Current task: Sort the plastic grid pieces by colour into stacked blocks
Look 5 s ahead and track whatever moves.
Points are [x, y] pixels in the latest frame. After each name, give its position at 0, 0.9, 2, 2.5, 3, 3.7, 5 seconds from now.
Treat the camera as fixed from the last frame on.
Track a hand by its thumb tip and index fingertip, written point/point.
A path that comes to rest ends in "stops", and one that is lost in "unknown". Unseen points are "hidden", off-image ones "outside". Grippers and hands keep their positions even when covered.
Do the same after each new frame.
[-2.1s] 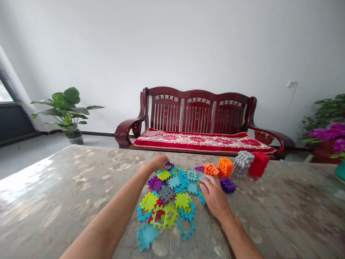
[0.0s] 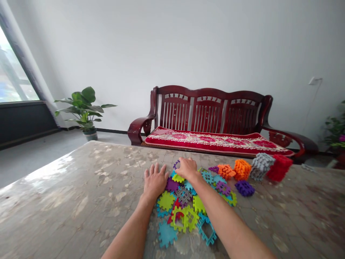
dark purple grid piece: [177, 165] [245, 186] stops
left hand: [167, 173]/[165, 166] [166, 173]/[165, 166] [165, 172]/[165, 168] [169, 172]/[170, 173] [177, 179]/[175, 172] [169, 171]/[170, 166] [167, 171]/[171, 168]
right hand: [177, 170]/[179, 163] [257, 182]/[252, 175] [243, 184]/[249, 178] [221, 185]/[216, 177] [194, 188]/[191, 185] [183, 183]/[183, 184] [214, 185]/[212, 174]

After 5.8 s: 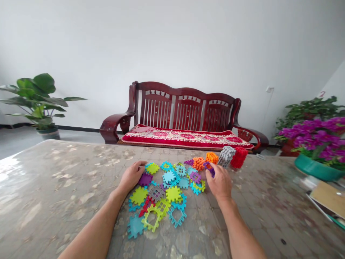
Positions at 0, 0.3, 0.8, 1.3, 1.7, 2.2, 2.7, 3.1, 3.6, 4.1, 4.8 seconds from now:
dark purple grid piece: [209, 168] [213, 173] [213, 173] [212, 173] [215, 171] [215, 171] hidden hidden hidden hidden hidden
purple window grid piece: [195, 177] [195, 177] [195, 177] [195, 177] [195, 177] [195, 177] [213, 172] stops
right hand: [209, 170]/[210, 164] [215, 174]/[219, 168] [209, 178]/[222, 165] [211, 178]/[221, 166] [200, 179]/[198, 169] [195, 180]/[198, 168] [215, 172]/[222, 165] [212, 174]/[221, 166] [208, 172]/[211, 165] [169, 191]/[165, 187] [170, 187]/[166, 184]

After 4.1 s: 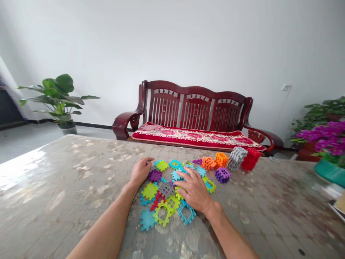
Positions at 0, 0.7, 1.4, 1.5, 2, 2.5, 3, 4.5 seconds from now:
dark purple grid piece: hidden hidden [154, 174] [154, 175] [153, 175] [156, 177] [191, 178] [189, 179]
right hand: [178, 189]/[174, 184] [179, 185]/[175, 181] [162, 179]/[161, 179] [164, 178]/[162, 179] [161, 176]/[156, 174] [152, 176]/[153, 167] [215, 173]/[207, 166] [192, 185]/[191, 170]

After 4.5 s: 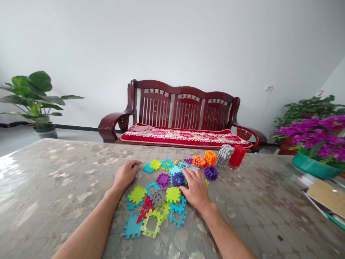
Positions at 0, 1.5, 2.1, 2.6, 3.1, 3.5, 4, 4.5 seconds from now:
purple window grid piece: [194, 168] [194, 168] [194, 168] [194, 168] [191, 167] [210, 164] [212, 168] [211, 169]
dark purple grid piece: [178, 179] [212, 171] [212, 170] [212, 169] [212, 169] hidden hidden hidden
right hand: [182, 185]/[181, 170] [214, 170]/[217, 167] [210, 172]/[218, 164] [193, 178]/[195, 167] [194, 178]/[196, 167] [211, 171]/[216, 163] [214, 171]/[219, 164] [179, 179]/[177, 173]

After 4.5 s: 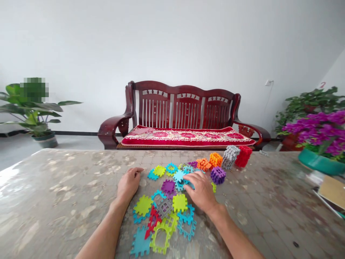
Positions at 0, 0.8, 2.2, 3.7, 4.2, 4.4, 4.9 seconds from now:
solid purple square piece: [169, 187] [175, 175] [207, 169] [218, 171] stops
right hand: [186, 186]/[182, 179] [181, 174]/[177, 170] [206, 173]/[208, 164] [197, 179]/[194, 172] [174, 202]/[165, 187] [174, 204]/[165, 188] [176, 197]/[168, 182]

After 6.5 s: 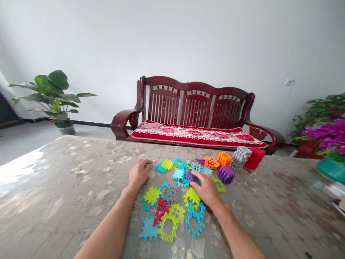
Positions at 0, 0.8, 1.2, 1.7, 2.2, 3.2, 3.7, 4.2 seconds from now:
purple triangular grid piece: [200, 162] [199, 161] [198, 160] [187, 158] [181, 159] [201, 159] [207, 173] [206, 174]
right hand: [193, 181]/[190, 173] [189, 161]/[192, 158] [183, 161]/[186, 162] [186, 160]/[189, 160] [185, 163]/[184, 160] [201, 158]/[200, 153] [210, 181]/[206, 164] [208, 178]/[206, 168]

